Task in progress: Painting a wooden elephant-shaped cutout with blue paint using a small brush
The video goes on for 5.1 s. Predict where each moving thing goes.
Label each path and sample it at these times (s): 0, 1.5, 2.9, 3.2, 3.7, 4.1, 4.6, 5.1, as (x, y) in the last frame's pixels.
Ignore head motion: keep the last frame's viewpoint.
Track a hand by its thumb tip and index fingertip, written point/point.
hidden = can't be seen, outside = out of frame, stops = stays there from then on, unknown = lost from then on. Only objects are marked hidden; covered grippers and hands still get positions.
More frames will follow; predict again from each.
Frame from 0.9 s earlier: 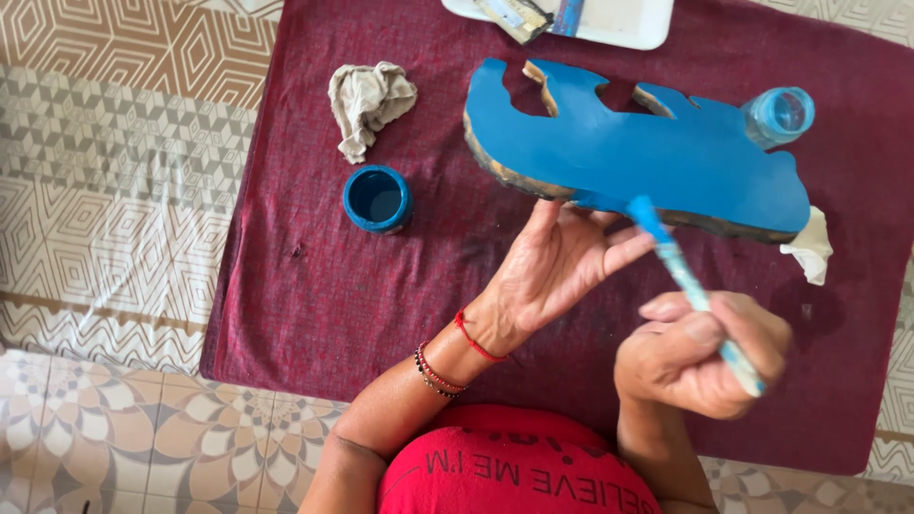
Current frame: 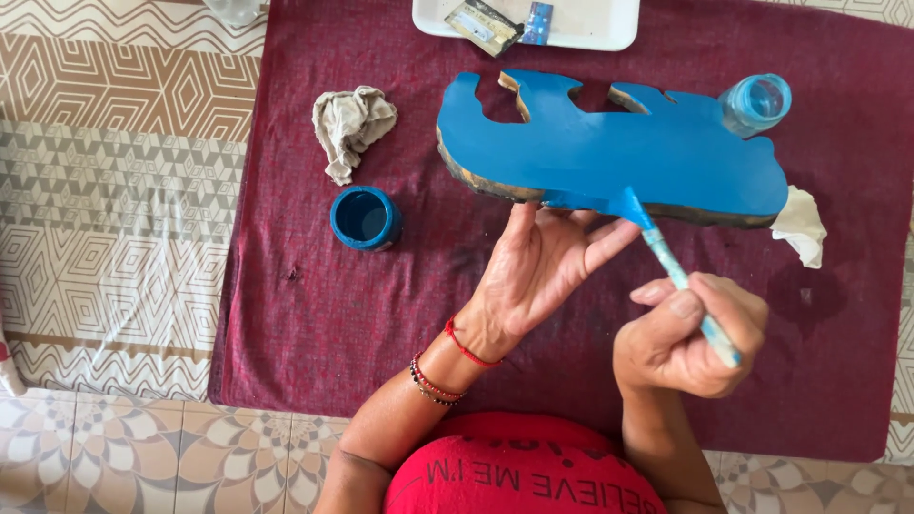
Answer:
small paintbrush: (680, 277) (689, 297) (688, 287) (720, 276) (753, 265) (725, 274) (728, 285) (741, 293)
blue wooden elephant cutout: (611, 154) (612, 157) (615, 152) (615, 153) (621, 154) (632, 160) stops
left hand: (536, 188)/(590, 175) (530, 188)/(593, 184) (526, 180)/(584, 181) (525, 186)/(584, 177) (532, 186)/(601, 171) (541, 185)/(613, 174) (543, 191)/(608, 181) (543, 186)/(613, 170)
right hand: (704, 289)/(707, 282) (712, 314)/(726, 303) (698, 292)/(714, 287) (755, 281)/(747, 281) (787, 273)/(789, 276) (751, 280)/(758, 284) (746, 292)/(772, 300) (745, 299)/(774, 305)

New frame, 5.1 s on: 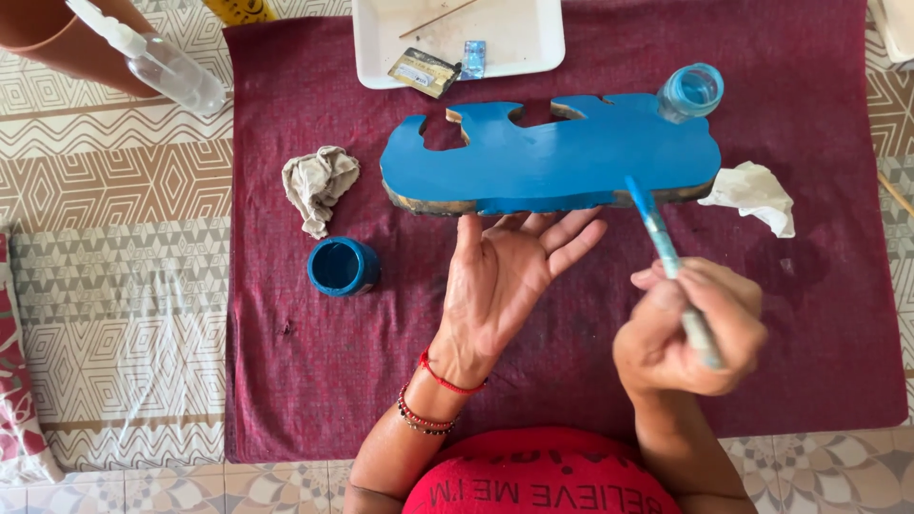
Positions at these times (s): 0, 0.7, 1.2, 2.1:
small paintbrush: (673, 268) (604, 279) (673, 267) (627, 288)
left hand: (467, 205)/(538, 175) (458, 214)/(531, 199) (453, 208)/(531, 186) (473, 204)/(539, 200)
right hand: (681, 273)/(701, 275) (591, 282)/(602, 269) (659, 271)/(668, 260) (614, 300)/(626, 292)

